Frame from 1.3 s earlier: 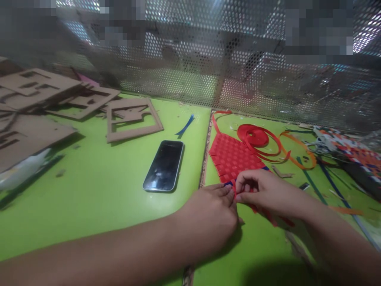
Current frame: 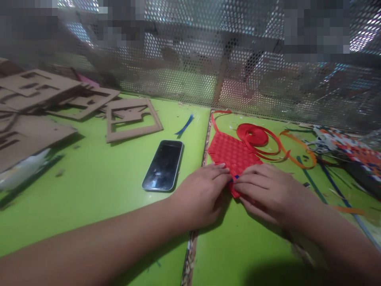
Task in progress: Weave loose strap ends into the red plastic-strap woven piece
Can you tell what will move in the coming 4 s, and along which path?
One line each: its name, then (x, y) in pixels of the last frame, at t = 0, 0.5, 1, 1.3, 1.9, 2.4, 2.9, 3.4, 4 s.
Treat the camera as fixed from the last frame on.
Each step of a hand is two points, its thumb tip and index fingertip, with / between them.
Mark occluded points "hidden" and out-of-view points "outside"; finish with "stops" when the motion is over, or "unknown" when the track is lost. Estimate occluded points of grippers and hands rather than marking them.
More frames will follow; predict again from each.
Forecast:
left hand: (227, 193)/(234, 178) (235, 190)/(241, 184) (235, 191)/(242, 189) (236, 196)/(245, 189) (226, 186)/(236, 181) (212, 177)/(227, 176) stops
right hand: (242, 196)/(235, 193) (247, 191)/(240, 188) (250, 193)/(248, 198) (249, 200)/(251, 204) (331, 149)/(312, 177) (263, 176)/(263, 172) (255, 176)/(262, 175) (259, 176)/(263, 176) (255, 176)/(266, 178)

